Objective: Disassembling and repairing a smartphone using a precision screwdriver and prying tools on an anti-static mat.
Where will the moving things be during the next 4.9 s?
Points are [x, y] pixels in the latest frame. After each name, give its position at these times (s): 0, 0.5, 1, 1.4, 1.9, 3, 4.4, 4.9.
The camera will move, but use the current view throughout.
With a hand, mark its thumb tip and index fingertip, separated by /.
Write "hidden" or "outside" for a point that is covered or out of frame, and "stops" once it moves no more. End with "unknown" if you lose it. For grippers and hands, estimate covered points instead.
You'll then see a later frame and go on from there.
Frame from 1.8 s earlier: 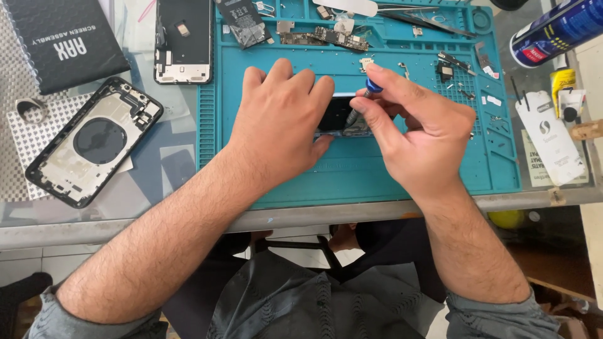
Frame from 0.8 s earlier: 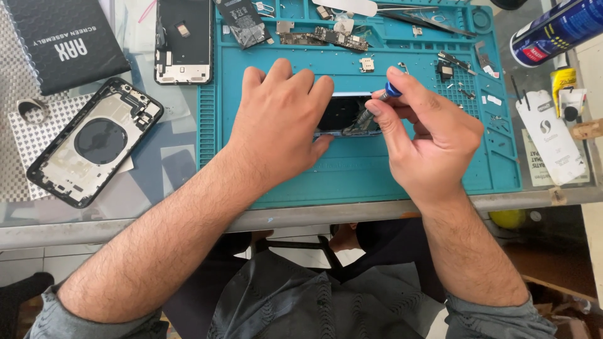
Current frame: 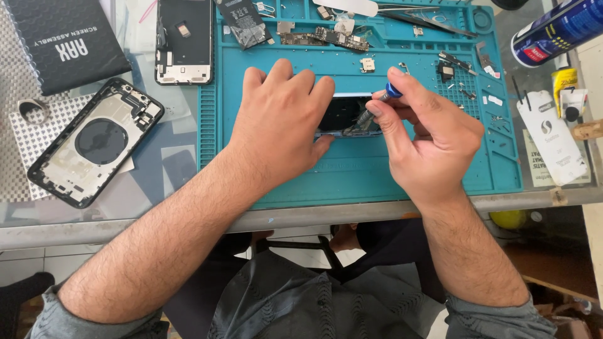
light blue phone back housing: [337, 115] [338, 115] [337, 116] [337, 115] [339, 111] [348, 66] [361, 73] [359, 76]
blue-capped precision screwdriver: [372, 110] [369, 108] [367, 108] [372, 111] [434, 81] [426, 90] [426, 95] [423, 97]
left hand: [326, 141]/[309, 110] [327, 141]/[309, 112] [326, 141]/[309, 111] [327, 142]/[309, 109] [310, 114]/[322, 88] [340, 75]/[346, 73] [344, 107]/[347, 93] [345, 103]/[349, 86]
right hand: [374, 103]/[394, 77] [383, 96]/[389, 70] [374, 99]/[384, 75] [369, 102]/[391, 78] [404, 92]/[386, 60] [391, 70]/[370, 61] [380, 73]/[418, 110] [374, 78]/[413, 110]

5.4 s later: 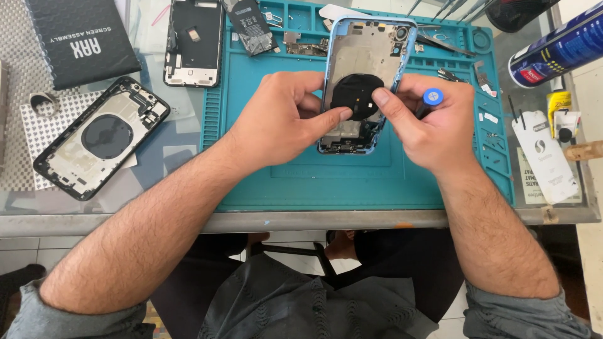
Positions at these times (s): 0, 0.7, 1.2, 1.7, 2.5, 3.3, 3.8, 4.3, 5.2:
light blue phone back housing: [362, 89] [358, 88] [358, 88] [354, 77] [358, 82] [358, 84] [355, 88] [359, 98] [360, 95]
left hand: [347, 112]/[348, 105] [338, 103]/[335, 114] [341, 105]/[324, 116] [336, 94]/[342, 95] [340, 98]/[345, 100] [324, 115]/[349, 104] [340, 91]/[324, 116] [348, 95]/[332, 121] [347, 117]/[354, 103]
right hand: [378, 91]/[408, 123] [373, 105]/[368, 96] [374, 99]/[367, 86] [369, 108]/[366, 73] [370, 102]/[369, 86] [370, 104]/[370, 91] [375, 107]/[371, 96] [373, 89]/[408, 120] [372, 94]/[400, 115]

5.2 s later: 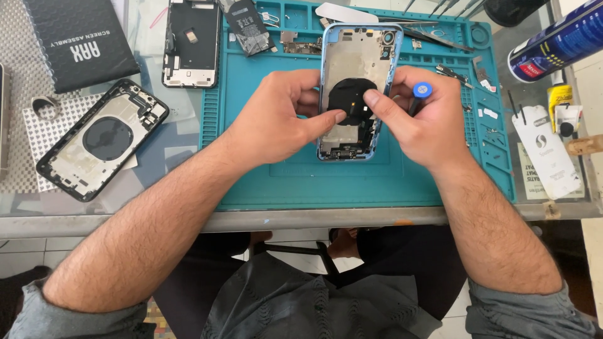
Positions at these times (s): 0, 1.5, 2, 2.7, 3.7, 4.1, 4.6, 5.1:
blue-capped precision screwdriver: [414, 106] [403, 104] [402, 104] [413, 103] stops
left hand: [343, 115]/[350, 101] [336, 122]/[357, 104] [335, 122]/[359, 99] [338, 92]/[348, 91] [343, 115]/[352, 89] [343, 119]/[349, 78] [341, 117]/[347, 79] [320, 110]/[341, 96]
right hand: [368, 92]/[396, 112] [345, 114]/[374, 80] [343, 116]/[375, 78] [372, 83]/[367, 78] [375, 82]/[372, 72] [372, 83]/[368, 74] [374, 91]/[368, 73] [374, 90]/[371, 77]

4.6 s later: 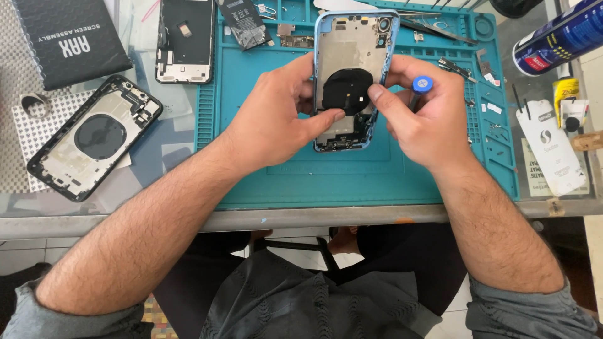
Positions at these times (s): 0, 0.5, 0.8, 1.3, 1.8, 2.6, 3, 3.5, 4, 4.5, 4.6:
light blue phone back housing: [351, 83] [350, 84] [352, 84] [347, 87] [346, 91] [356, 92] [356, 93] stops
blue-capped precision screwdriver: [415, 101] [415, 101] [418, 100] [417, 100] [415, 100] [399, 101] [397, 102] [394, 102] stops
left hand: [340, 113]/[345, 74] [318, 107]/[339, 92] [316, 114]/[345, 84] [323, 106]/[348, 72] [328, 113]/[347, 70] [334, 120]/[357, 85] [325, 110]/[357, 88] [325, 116]/[359, 91] stops
right hand: [374, 86]/[367, 68] [373, 84]/[371, 71] [374, 87]/[377, 69] [373, 88]/[375, 68] [369, 90]/[378, 71] [349, 113]/[367, 63] [344, 119]/[366, 63] [342, 123]/[369, 66] stops

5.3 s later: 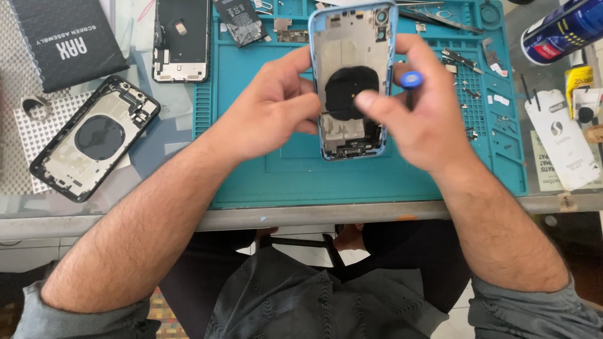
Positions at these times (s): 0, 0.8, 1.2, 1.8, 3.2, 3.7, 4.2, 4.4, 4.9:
light blue phone back housing: [352, 83] [354, 78] [349, 75] [341, 68] [341, 77] [341, 91] [332, 84] [325, 77] [311, 73]
blue-capped precision screwdriver: [409, 95] [425, 96] [414, 94] [413, 99] [414, 105] [411, 102] [406, 105] [414, 80] outside
left hand: [319, 105]/[352, 66] [334, 84]/[347, 51] [331, 88]/[344, 65] [323, 82]/[340, 42] [333, 78]/[343, 62] [339, 83]/[342, 88] [329, 73]/[338, 69] [323, 66]/[328, 65] [304, 55]/[310, 64]
right hand: [360, 95]/[367, 50] [383, 71]/[377, 61] [376, 69]/[370, 51] [370, 70]/[379, 58] [364, 83]/[409, 63] [359, 78]/[366, 69] [361, 102]/[364, 54] [380, 89]/[382, 45] [431, 7]/outside

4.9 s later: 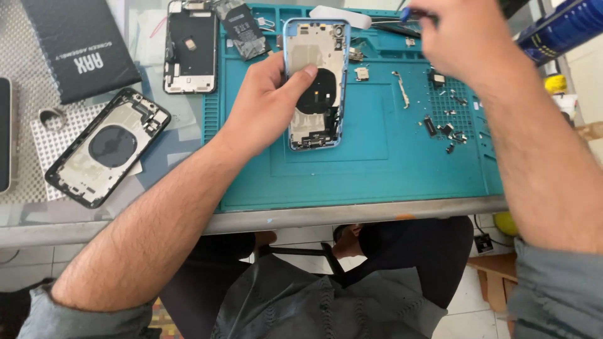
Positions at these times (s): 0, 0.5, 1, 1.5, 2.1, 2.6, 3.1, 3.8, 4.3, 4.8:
light blue phone back housing: [316, 84] [302, 73] [291, 59] [292, 57] [314, 71] [320, 70] [320, 69] [323, 68] stops
blue-capped precision screwdriver: [426, 16] [409, 25] [413, 18] stops
flat metal prying blade: [341, 16] [341, 16] [341, 16] [342, 17] outside outside outside outside outside [363, 4]
left hand: [310, 68]/[315, 75] [294, 56]/[308, 53] [280, 39]/[293, 37] [283, 42]/[294, 32] [296, 54]/[319, 46] [303, 55]/[327, 45] [303, 54]/[324, 45] [305, 55]/[326, 48] [305, 58]/[325, 41] [305, 62]/[325, 46]
right hand: [421, 25]/[402, 7] [415, 16]/[406, 10] [428, 18]/[420, 12] [362, 18]/[363, 10] outside outside [376, 23]/[376, 21] [362, 45]/[365, 38] [357, 48]/[364, 48] [356, 53]/[362, 51]

